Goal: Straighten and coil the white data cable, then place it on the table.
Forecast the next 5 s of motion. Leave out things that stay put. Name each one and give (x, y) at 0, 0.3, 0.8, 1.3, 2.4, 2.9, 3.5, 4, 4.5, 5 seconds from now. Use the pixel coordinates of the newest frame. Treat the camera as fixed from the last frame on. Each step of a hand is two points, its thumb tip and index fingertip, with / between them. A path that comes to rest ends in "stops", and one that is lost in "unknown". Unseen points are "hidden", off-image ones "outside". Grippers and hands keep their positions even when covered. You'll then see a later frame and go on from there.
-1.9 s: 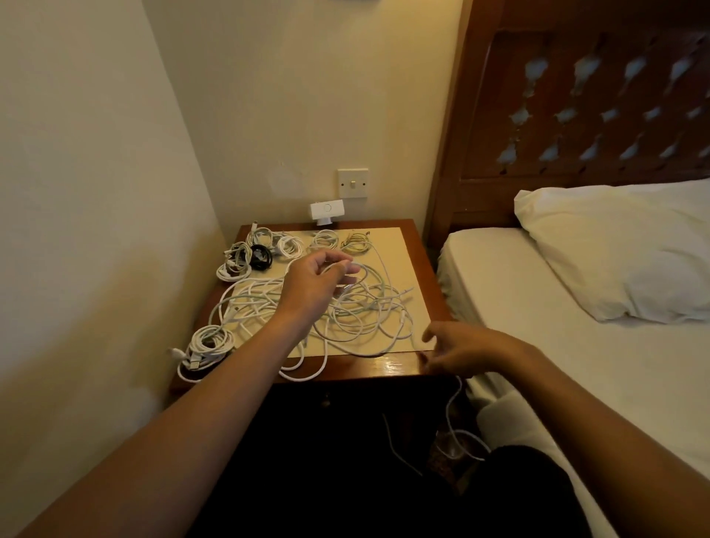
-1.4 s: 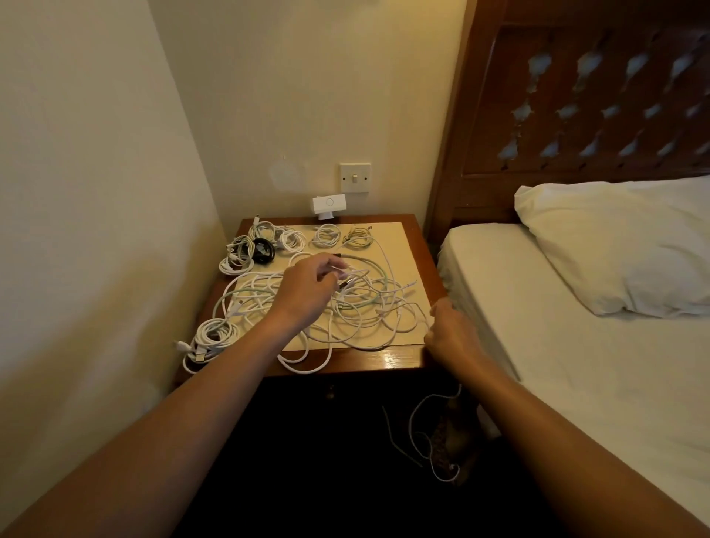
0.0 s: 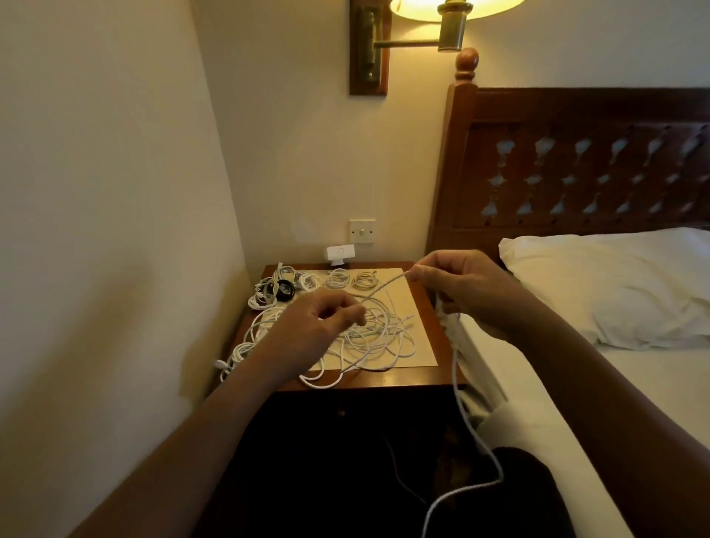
white data cable: (455, 355) (394, 369) (404, 351) (372, 402) (353, 356) (355, 371) (343, 340) (324, 346) (349, 342) (335, 379)
left hand: (358, 305)/(363, 322) (348, 296)/(352, 317) (202, 294)/(213, 312) (339, 353)/(357, 367) (302, 329)/(326, 321) (337, 377)/(357, 391) (217, 308)/(219, 312) (304, 331)/(314, 351) (314, 327)/(338, 331) (338, 367)/(354, 384)
right hand: (412, 270)/(404, 284) (376, 314)/(369, 320) (462, 362)/(456, 377) (362, 378)/(348, 372) (374, 374)/(365, 392) (366, 352)/(365, 360) (443, 369)/(441, 384) (448, 403)/(440, 396) (369, 371)/(356, 383) (355, 354)/(352, 362)

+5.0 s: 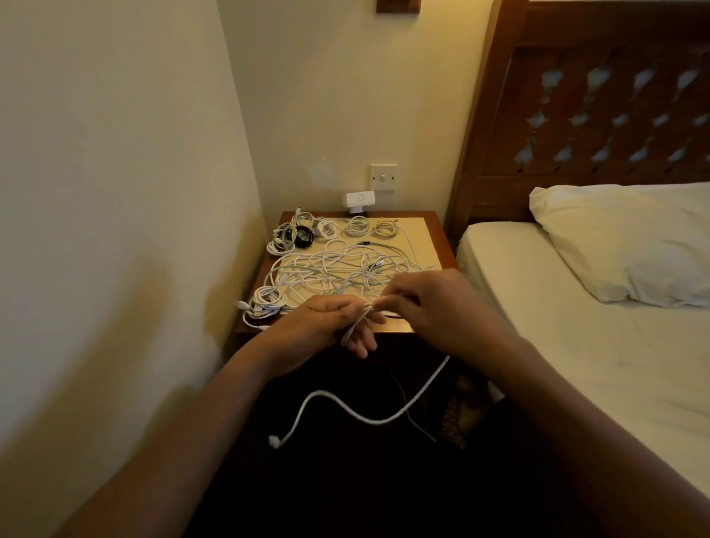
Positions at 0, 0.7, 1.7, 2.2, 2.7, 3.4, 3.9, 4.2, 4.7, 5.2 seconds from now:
white data cable: (361, 318) (327, 274) (293, 247) (350, 280) (329, 283) (319, 273) (364, 320) (360, 322) (364, 331) (375, 340)
left hand: (364, 306)/(379, 324) (255, 262)/(261, 272) (233, 216)/(231, 211) (341, 257)/(351, 275) (324, 247)/(343, 251) (306, 238)/(328, 245) (359, 300)/(366, 324) (358, 299)/(367, 314) (353, 306)/(374, 315) (364, 319)/(384, 319)
right hand: (382, 294)/(378, 303) (456, 308)/(446, 319) (442, 343)/(435, 345) (396, 323)/(404, 276) (331, 353)/(331, 364) (361, 338)/(351, 337) (383, 287)/(369, 290) (379, 309)/(371, 318) (403, 334)/(390, 334) (391, 334)/(373, 337)

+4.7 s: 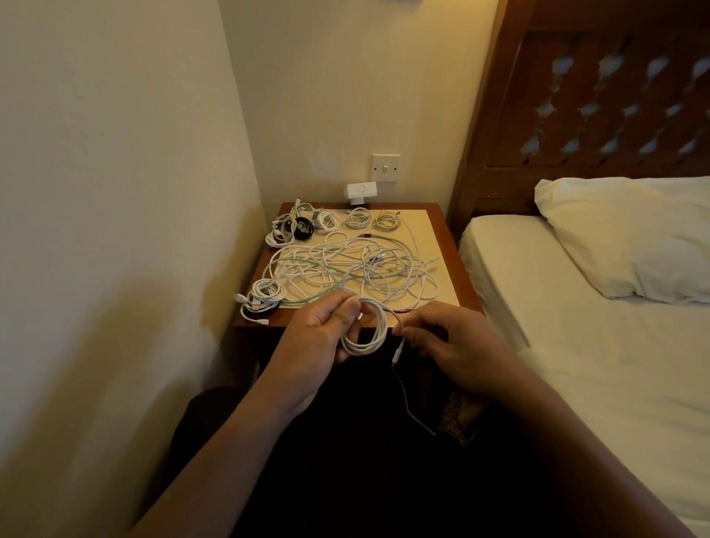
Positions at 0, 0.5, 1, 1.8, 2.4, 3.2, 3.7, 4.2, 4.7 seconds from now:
white data cable: (366, 327) (377, 338) (381, 341) (378, 344) (377, 359) (389, 367) (381, 363) (382, 362) (376, 345)
left hand: (355, 301)/(376, 311) (366, 315)/(387, 315) (372, 324)/(387, 317) (360, 332)/(371, 337) (369, 341)/(376, 337) (383, 354)/(382, 346) (377, 357)/(377, 346) (376, 359)/(381, 343) (372, 345)/(366, 328)
right hand: (406, 331)/(393, 330) (394, 331)/(375, 334) (370, 361)/(369, 350) (395, 353)/(386, 326) (394, 367)/(400, 332) (413, 361)/(404, 344) (402, 357)/(397, 350) (404, 362)/(392, 349) (394, 378)/(399, 367)

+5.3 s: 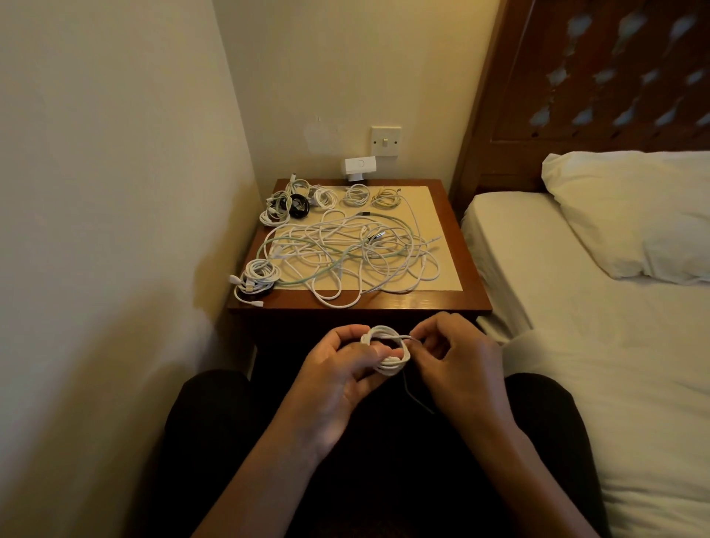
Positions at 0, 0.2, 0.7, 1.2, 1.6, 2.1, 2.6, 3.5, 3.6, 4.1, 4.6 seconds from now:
white data cable: (385, 349) (383, 351) (389, 337) (395, 355) (413, 355) (398, 332) (402, 340) (391, 346) (389, 348) (404, 348) (392, 346)
left hand: (386, 349)/(376, 330) (381, 344)/(381, 327) (378, 335)/(384, 310) (394, 339)/(407, 323) (405, 347)/(411, 328) (406, 335)/(393, 309) (398, 337)/(401, 317) (390, 343)/(395, 301) (389, 343)/(398, 315) (396, 342)/(403, 340) (387, 332)/(398, 323)
right hand: (405, 345)/(410, 339) (403, 346)/(408, 338) (417, 333)/(410, 319) (414, 339)/(406, 322) (447, 305)/(442, 296) (432, 332)/(413, 316) (423, 344)/(409, 329) (397, 351)/(397, 333) (398, 353)/(393, 338) (409, 345)/(411, 320) (415, 342)/(414, 323)

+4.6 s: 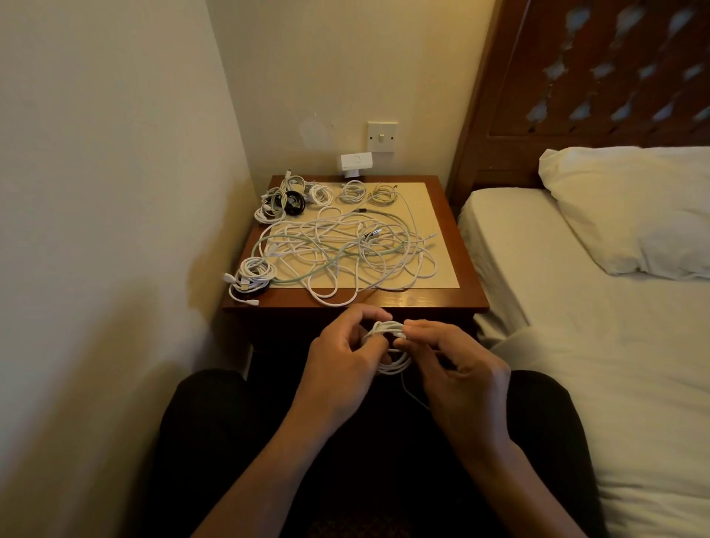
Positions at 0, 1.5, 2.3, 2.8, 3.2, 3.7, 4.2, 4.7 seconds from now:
white data cable: (388, 346) (371, 341) (393, 347) (385, 335) (379, 327) (357, 241) (404, 173) (405, 200)
left hand: (383, 332)/(394, 322) (360, 310)/(383, 317) (390, 344)/(395, 321) (380, 333)/(385, 315) (371, 326)/(372, 308) (344, 240)/(344, 224) (315, 209)/(321, 204) (309, 205)/(316, 200)
right hand: (412, 342)/(410, 323) (383, 351)/(389, 316) (406, 348)/(403, 334) (411, 340)/(398, 323) (395, 333)/(391, 313) (369, 244)/(369, 229) (409, 176)/(413, 173) (404, 177)/(419, 194)

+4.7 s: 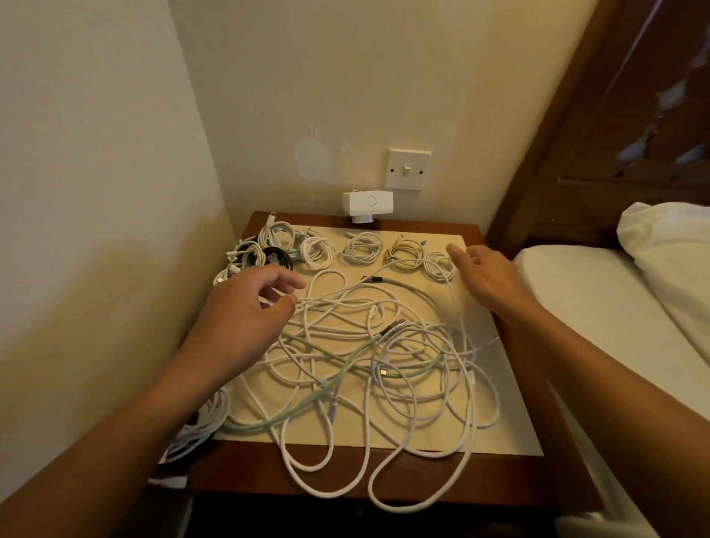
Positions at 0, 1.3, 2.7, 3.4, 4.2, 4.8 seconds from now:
white data cable: (466, 349) outside (506, 230) (500, 227) (561, 12) (453, 160)
long white cable: (444, 416) (444, 416) (518, 428) (557, 462) (546, 446) (564, 499)
left hand: (293, 294)/(306, 286) (320, 58)/(344, 80) (285, 284)/(300, 289) (441, 326)/(433, 323) (270, 111)/(258, 95) (283, 207)/(271, 208)
right hand: (445, 240)/(460, 258) outside/(675, 27) (550, 372)/(544, 360) (545, 381)/(541, 378) (547, 361)/(534, 351) (495, 344)/(468, 259)

